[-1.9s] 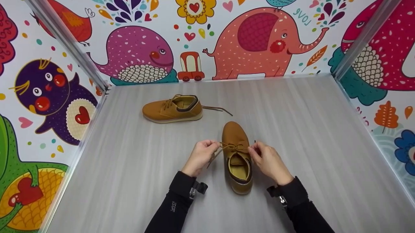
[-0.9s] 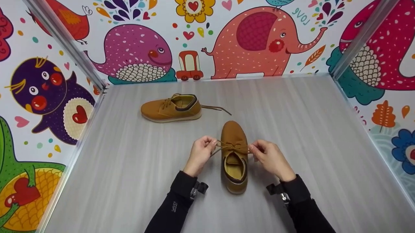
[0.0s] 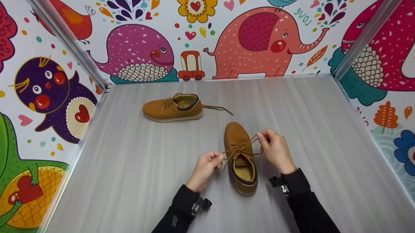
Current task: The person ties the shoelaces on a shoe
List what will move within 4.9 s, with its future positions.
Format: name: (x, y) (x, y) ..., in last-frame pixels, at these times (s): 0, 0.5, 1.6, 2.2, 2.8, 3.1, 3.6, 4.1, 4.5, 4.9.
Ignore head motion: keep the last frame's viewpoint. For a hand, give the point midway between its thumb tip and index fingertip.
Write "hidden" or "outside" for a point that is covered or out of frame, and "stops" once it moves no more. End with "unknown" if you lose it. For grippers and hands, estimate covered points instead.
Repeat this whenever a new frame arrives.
left hand: (223, 160) (222, 151) (218, 155) (213, 153) (223, 164) (214, 160) (209, 157) (208, 157) (213, 162) (216, 172)
right hand: (257, 140) (260, 154) (260, 158) (262, 157) (261, 157) (263, 159) (266, 161) (267, 159) (265, 161) (263, 167)

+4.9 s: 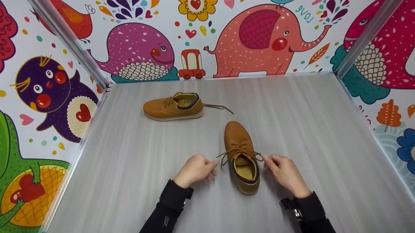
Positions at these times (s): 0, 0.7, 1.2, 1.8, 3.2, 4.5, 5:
tan lace-up shoe: (242, 157) (244, 154) (251, 140) (255, 117) (258, 102) stops
tan lace-up shoe: (174, 107) (174, 107) (174, 107) (174, 107) (174, 107) (178, 106) (203, 116)
left hand: (216, 171) (242, 170) (251, 155) (256, 131) (234, 102) (172, 112) (191, 115)
right hand: (264, 166) (255, 177) (260, 162) (263, 135) (270, 119) (262, 152) (248, 145)

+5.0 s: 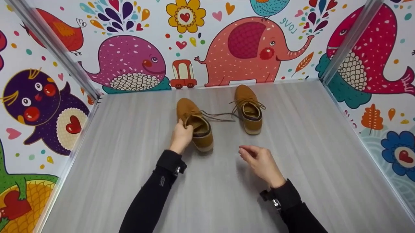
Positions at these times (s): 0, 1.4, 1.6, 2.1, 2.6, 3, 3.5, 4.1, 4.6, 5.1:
tan lace-up shoe: (195, 125) (222, 169) stops
left hand: (183, 124) (218, 161) (222, 162) (222, 161) (220, 156) (212, 147) (184, 137) (195, 121) (250, 122) (230, 128)
right hand: (239, 152) (235, 175) (236, 174) (236, 172) (230, 160) (233, 159) (249, 149) (263, 147) (266, 147) (264, 144)

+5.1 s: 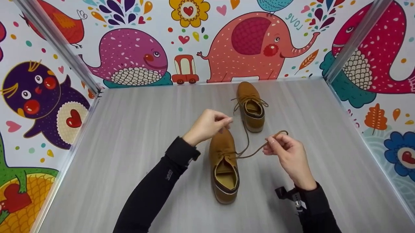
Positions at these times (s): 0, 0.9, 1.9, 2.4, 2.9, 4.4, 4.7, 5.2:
left hand: (232, 125) (204, 150) (211, 155) (195, 165) (208, 160) (217, 156) (215, 156) (210, 156)
right hand: (266, 142) (225, 129) (264, 152) (289, 153) (270, 163) (238, 159) (232, 162) (268, 158)

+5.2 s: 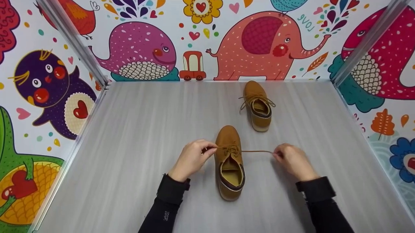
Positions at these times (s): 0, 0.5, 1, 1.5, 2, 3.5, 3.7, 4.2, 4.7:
left hand: (216, 152) (219, 153) (215, 154) (202, 155) (202, 157) (221, 123) (227, 137) (222, 148) (224, 148)
right hand: (274, 158) (253, 157) (244, 160) (259, 157) (257, 160) (253, 149) (257, 150) (266, 152) (269, 148)

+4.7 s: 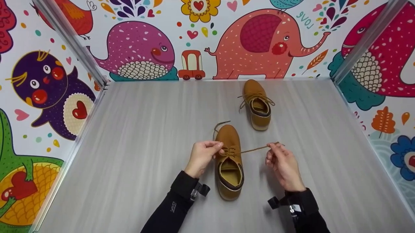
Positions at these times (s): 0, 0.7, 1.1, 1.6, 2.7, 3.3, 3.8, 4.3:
left hand: (223, 147) (222, 153) (221, 150) (216, 145) (201, 174) (198, 164) (213, 154) (216, 153)
right hand: (268, 147) (206, 130) (222, 143) (223, 156) (229, 146) stops

